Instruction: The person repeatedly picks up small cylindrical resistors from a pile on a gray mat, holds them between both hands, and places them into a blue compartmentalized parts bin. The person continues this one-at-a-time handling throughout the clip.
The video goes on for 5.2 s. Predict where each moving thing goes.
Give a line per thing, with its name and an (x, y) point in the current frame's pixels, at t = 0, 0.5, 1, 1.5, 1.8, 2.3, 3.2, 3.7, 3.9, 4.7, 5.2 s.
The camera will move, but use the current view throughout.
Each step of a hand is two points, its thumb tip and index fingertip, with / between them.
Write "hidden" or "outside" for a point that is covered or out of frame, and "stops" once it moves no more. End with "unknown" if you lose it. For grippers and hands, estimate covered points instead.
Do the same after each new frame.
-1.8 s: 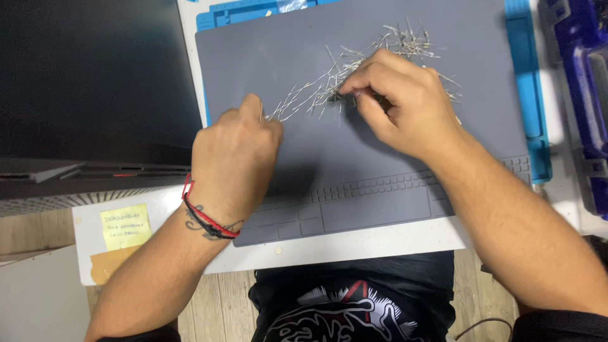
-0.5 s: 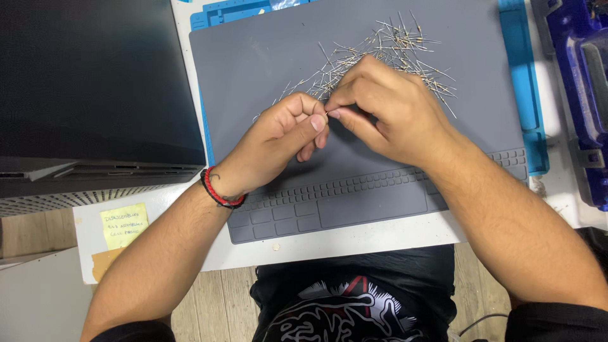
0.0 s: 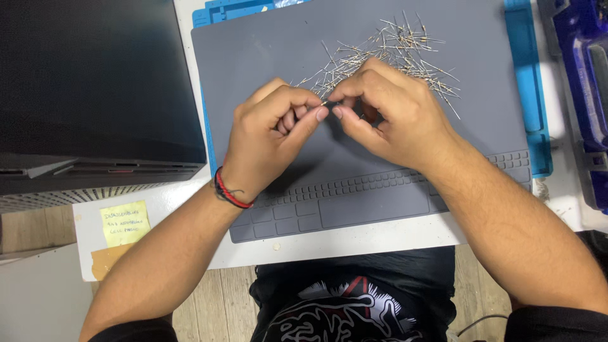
small resistor with wire leads: (324, 104) (321, 105) (325, 108) (326, 112) (330, 117) (332, 119) (329, 114) hidden hidden hidden (327, 158)
left hand: (322, 114)/(319, 114) (321, 113)/(318, 115) (322, 115)/(319, 118) (323, 117)/(318, 120) (330, 127)/(326, 131) (330, 129)/(323, 134) (328, 127)/(324, 131) (297, 88)/(292, 90) (289, 107)/(280, 95) (314, 112)/(314, 114) (301, 95)/(310, 100)
right hand: (337, 109)/(336, 101) (333, 113)/(335, 100) (337, 108)/(337, 103) (343, 107)/(343, 109) (336, 118)/(338, 113) (341, 120)/(341, 117) (335, 119)/(336, 108) (378, 69)/(395, 73) (389, 55)/(408, 59) (351, 84)/(352, 85) (331, 131)/(334, 114)

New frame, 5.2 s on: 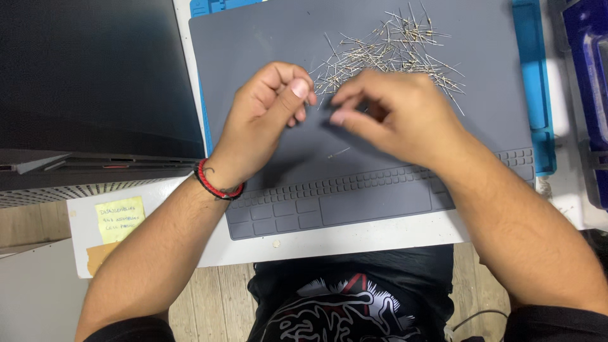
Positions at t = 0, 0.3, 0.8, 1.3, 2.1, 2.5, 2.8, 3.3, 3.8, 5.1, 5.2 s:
small resistor with wire leads: hidden (331, 103) (332, 106) (335, 114) (328, 102) (325, 95) (311, 108) (322, 103) (329, 106) (334, 111) (334, 111)
left hand: (303, 90)/(312, 95) (322, 111)/(329, 116) (330, 123)/(330, 109) (332, 127)/(328, 127) (320, 106)/(319, 106) (321, 107)/(319, 101) (325, 113)/(321, 89) (323, 107)/(322, 105) (322, 109)/(324, 109) (331, 118)/(331, 116) (330, 116)/(330, 116)
right hand: (333, 127)/(336, 110) (336, 105)/(332, 98) (342, 104)/(343, 105) (340, 112)/(340, 116) (358, 93)/(366, 79) (330, 113)/(337, 103) (341, 105)/(336, 106) (335, 109)/(339, 98) (338, 105)/(346, 101) (339, 112)/(342, 111) (338, 113)/(340, 110)

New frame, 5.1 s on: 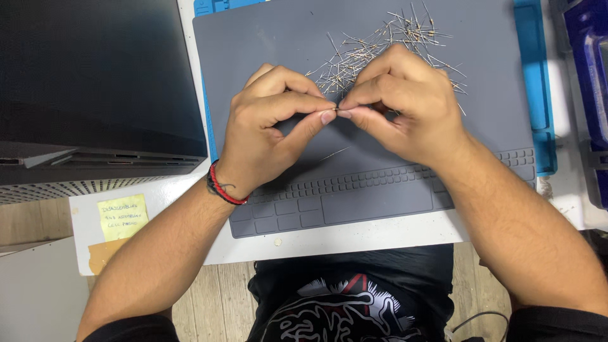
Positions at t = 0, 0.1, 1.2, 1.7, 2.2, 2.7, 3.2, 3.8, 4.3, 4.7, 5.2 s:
small resistor with wire leads: (336, 109) (336, 109) (335, 152) (332, 136) (327, 161) (324, 163) (312, 160) stops
small resistor with wire leads: hidden hidden hidden hidden hidden (347, 92) (340, 109) stops
left hand: (333, 116)/(334, 115) (333, 115)/(333, 114) (327, 156)/(312, 170) (324, 149)/(317, 147) (321, 170)/(312, 165) (313, 168)/(301, 167) (343, 133)/(316, 111) (325, 103)/(318, 115) (325, 104)/(322, 116) (331, 111)/(320, 116) (325, 105)/(325, 112)
right hand: (342, 111)/(344, 109) (340, 111)/(343, 109) (374, 97)/(376, 90) (368, 108)/(369, 108) (362, 88)/(358, 83) (354, 95)/(354, 92) (344, 111)/(351, 111) (341, 117)/(344, 110) (342, 116)/(344, 117) (343, 112)/(345, 118) (338, 117)/(344, 113)

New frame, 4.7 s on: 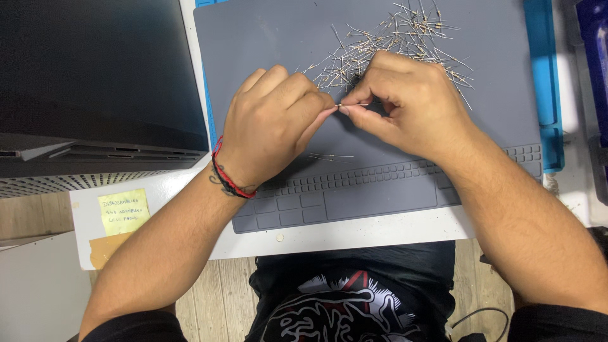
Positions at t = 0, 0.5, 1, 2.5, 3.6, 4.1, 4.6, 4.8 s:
small resistor with wire leads: (332, 157) (332, 157) (332, 157) (332, 157) (332, 157) (339, 158) (338, 121) (338, 103)
left hand: (335, 105)/(324, 111) (329, 100)/(329, 107) (337, 109)/(332, 110) (331, 111)/(332, 115) (330, 159)/(315, 164) (323, 154)/(313, 173) (327, 118)/(326, 120) (332, 115)/(333, 117)
right hand: (347, 107)/(349, 113) (341, 112)/(348, 108) (342, 114)/(348, 106) (349, 103)/(354, 104) (356, 90)/(361, 93) (355, 91)/(358, 94) (363, 88)/(354, 78) (348, 104)/(345, 86)

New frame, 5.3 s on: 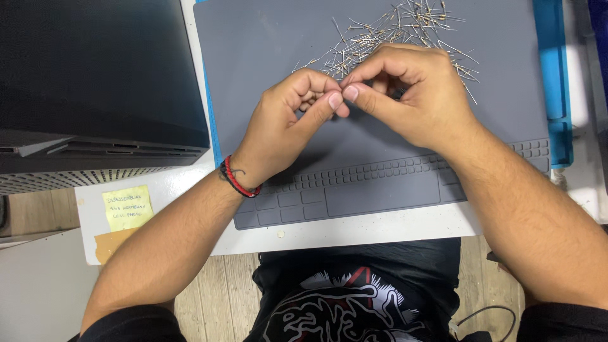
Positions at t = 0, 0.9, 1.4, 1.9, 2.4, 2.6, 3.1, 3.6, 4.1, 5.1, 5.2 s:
left hand: (338, 103)/(341, 104) (342, 104)/(347, 108) (343, 105)/(346, 104) (343, 107)/(346, 109) (341, 106)/(341, 113) (344, 104)/(345, 109) (343, 108)/(342, 111) (342, 106)/(346, 100) (341, 104)/(345, 97) (294, 92)/(288, 83) (308, 93)/(297, 95)
right hand: (346, 92)/(348, 93) (350, 90)/(353, 94) (347, 88)/(348, 90) (347, 87)/(348, 89) (348, 88)/(346, 86) (346, 94)/(344, 86) (343, 103)/(343, 90) outside outside (372, 60)/(365, 50) (376, 58)/(366, 52)

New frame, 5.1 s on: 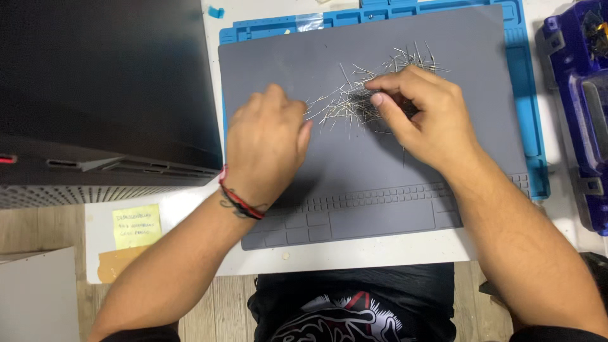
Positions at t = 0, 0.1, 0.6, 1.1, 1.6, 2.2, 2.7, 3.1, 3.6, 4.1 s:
small resistor with wire leads: hidden hidden hidden hidden hidden (348, 124) (350, 130) (350, 136) (353, 130) hidden
left hand: (305, 126)/(300, 118) (317, 127)/(306, 128) (303, 114)/(306, 123) (312, 119)/(309, 127) (319, 118)/(311, 123) (347, 134)/(345, 126) (341, 130)/(344, 130) (344, 136)/(334, 141) (344, 135)/(343, 138) (294, 113)/(314, 89)
right hand: (375, 103)/(369, 94) (378, 101)/(370, 96) (370, 111)/(362, 103) (373, 107)/(363, 101) (366, 116)/(361, 99) (356, 125)/(356, 121) (357, 134)/(356, 130) (359, 144)/(357, 137) (353, 144)/(360, 129) (405, 88)/(419, 90)

